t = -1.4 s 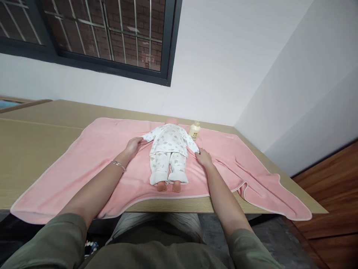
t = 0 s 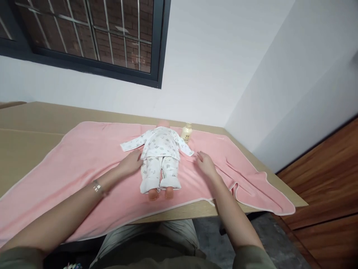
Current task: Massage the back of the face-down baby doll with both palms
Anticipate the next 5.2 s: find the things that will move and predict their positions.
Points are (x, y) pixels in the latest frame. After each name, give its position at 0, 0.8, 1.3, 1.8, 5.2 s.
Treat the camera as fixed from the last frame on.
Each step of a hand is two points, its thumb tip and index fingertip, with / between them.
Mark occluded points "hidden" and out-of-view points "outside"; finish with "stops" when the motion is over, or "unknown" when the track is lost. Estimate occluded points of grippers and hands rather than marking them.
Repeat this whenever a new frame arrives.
baby doll in white patterned pajamas: (161, 152) (161, 152) (161, 152) (158, 154) (160, 160)
left hand: (145, 157)/(146, 152) (108, 231)/(130, 191) unknown
right hand: (195, 157)/(196, 153) (220, 216)/(202, 203) (222, 227)/(209, 228) (168, 157)/(168, 155) unknown

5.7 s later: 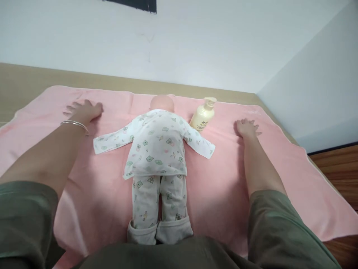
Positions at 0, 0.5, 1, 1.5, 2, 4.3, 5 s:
baby doll in white patterned pajamas: (158, 161) (158, 161) (158, 161) (158, 161) (159, 161) (152, 148) (159, 153)
left hand: (105, 102)/(83, 100) (116, 94)/(108, 92) (181, 75)/(193, 86) (175, 86)/(185, 88) (149, 139)/(145, 128) (165, 108)/(184, 100) (155, 121)/(160, 112)
right hand: (239, 119)/(245, 119) (238, 100)/(244, 95) (204, 84)/(200, 97) (202, 91)/(201, 101) (169, 133)/(175, 127) (142, 116)/(141, 89) (164, 120)/(163, 109)

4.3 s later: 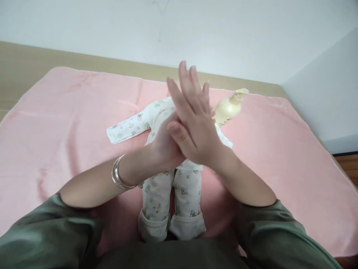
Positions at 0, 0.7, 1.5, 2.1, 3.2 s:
baby doll in white patterned pajamas: (172, 161) (172, 154) stops
left hand: (186, 106)/(209, 96) (170, 120)/(176, 108) (163, 118)/(167, 106) (169, 112)/(172, 104) (164, 114)/(172, 107)
right hand: (161, 121)/(158, 81) (178, 117)/(177, 102) (210, 144)/(204, 125) (179, 118)/(185, 102) (175, 122)/(183, 105)

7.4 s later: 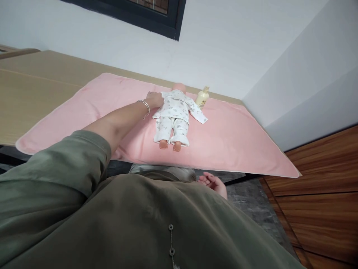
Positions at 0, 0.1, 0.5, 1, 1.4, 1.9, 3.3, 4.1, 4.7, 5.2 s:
left hand: (163, 99)/(160, 99) (164, 96)/(162, 97) (180, 83)/(179, 87) (173, 95)/(173, 95) (174, 96)/(175, 95) (176, 95)/(174, 95) (175, 95)/(173, 95) (176, 99)/(174, 96) (175, 98)/(175, 96) (174, 95)/(173, 95)

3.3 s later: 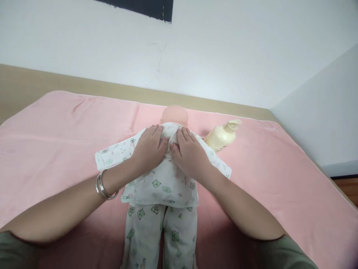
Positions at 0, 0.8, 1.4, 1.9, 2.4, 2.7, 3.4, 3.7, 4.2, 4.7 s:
left hand: (166, 136)/(163, 128) (166, 145)/(165, 131) (165, 143)/(167, 131) (163, 136)/(164, 129) (162, 137)/(164, 129) (162, 136)/(163, 128) (165, 140)/(164, 128) (163, 137)/(166, 128) (164, 142)/(168, 130) (164, 137)/(167, 128)

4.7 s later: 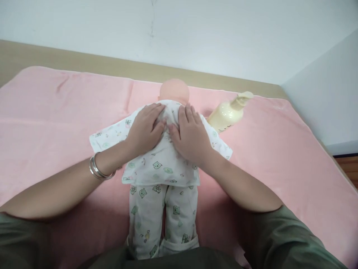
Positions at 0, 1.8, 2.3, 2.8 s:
right hand: (169, 125)/(179, 106) (173, 119)/(179, 101) (168, 127)/(167, 107) (169, 132)/(159, 114)

